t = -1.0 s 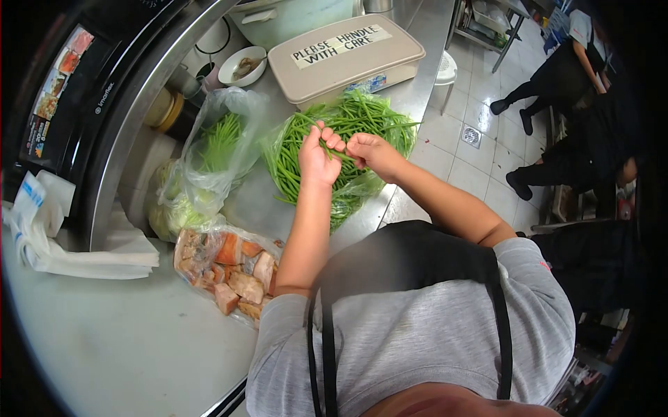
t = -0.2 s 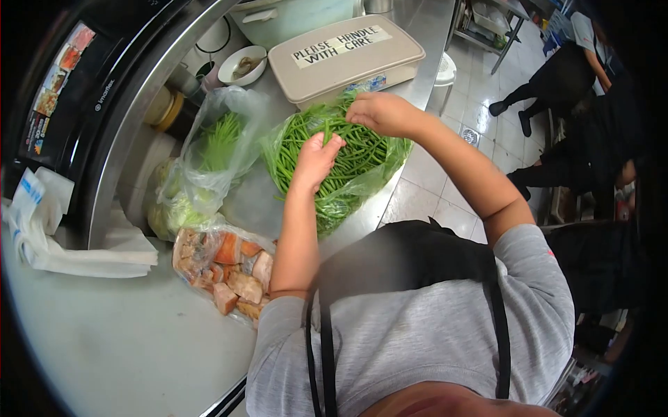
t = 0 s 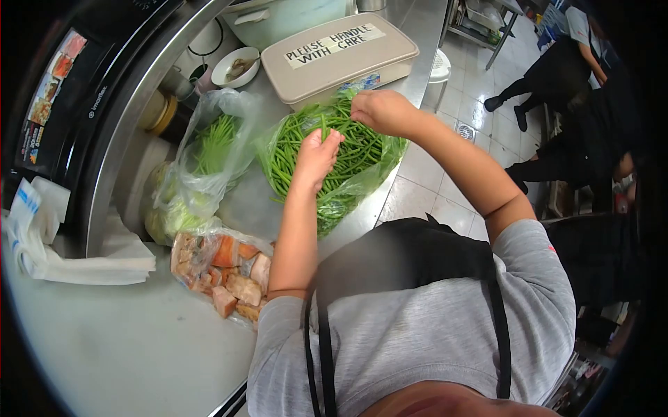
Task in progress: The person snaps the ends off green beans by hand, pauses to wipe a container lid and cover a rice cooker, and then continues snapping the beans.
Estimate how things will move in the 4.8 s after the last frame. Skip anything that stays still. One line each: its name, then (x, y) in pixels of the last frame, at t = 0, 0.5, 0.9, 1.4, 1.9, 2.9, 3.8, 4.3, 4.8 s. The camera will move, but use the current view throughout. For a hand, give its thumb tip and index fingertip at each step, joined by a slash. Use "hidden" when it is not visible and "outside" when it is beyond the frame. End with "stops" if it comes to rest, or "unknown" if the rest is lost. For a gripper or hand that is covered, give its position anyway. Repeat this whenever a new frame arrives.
handful of long green beans: (325, 132) (327, 163) (349, 139) (340, 153) (324, 140) (334, 143) (326, 144) (322, 147) (352, 148)
left hand: (342, 133)/(343, 140) (325, 130)/(331, 138) (345, 125)/(354, 123) (321, 121)/(335, 123) (341, 140)/(349, 150) (322, 130)/(331, 128) (339, 142)/(342, 148) (336, 142)/(339, 149) (355, 151)/(349, 148)
right hand: (355, 115)/(358, 112) (411, 127)/(413, 122) (366, 148)/(368, 144) (368, 127)/(364, 133) (355, 129)/(354, 125) (349, 143)/(350, 139) (357, 122)/(360, 117) (356, 110)/(350, 110) (369, 139)/(370, 137)

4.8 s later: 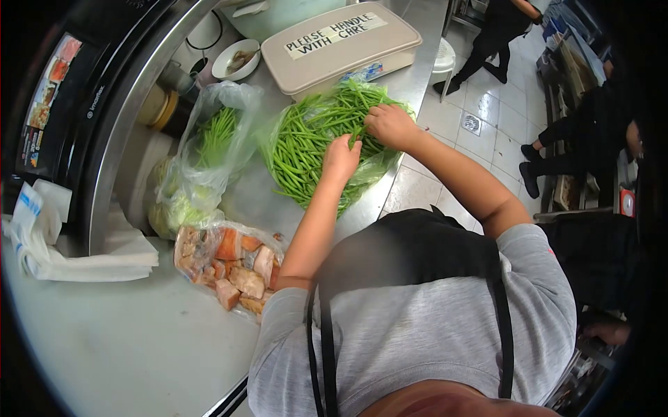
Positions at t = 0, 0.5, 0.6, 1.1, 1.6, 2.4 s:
handful of long green beans: (355, 138) (320, 151) (317, 148) (279, 140) (271, 152) (305, 148)
left hand: (357, 141)/(351, 138) (318, 124)/(326, 125) (309, 124)/(316, 124) (257, 120)/(267, 118) (257, 126)/(262, 124) (300, 117)/(305, 117)
right hand: (372, 129)/(372, 127) (367, 87)/(362, 92) (356, 116)/(356, 117) (324, 127)/(332, 126) (310, 135)/(307, 133) (332, 113)/(336, 113)

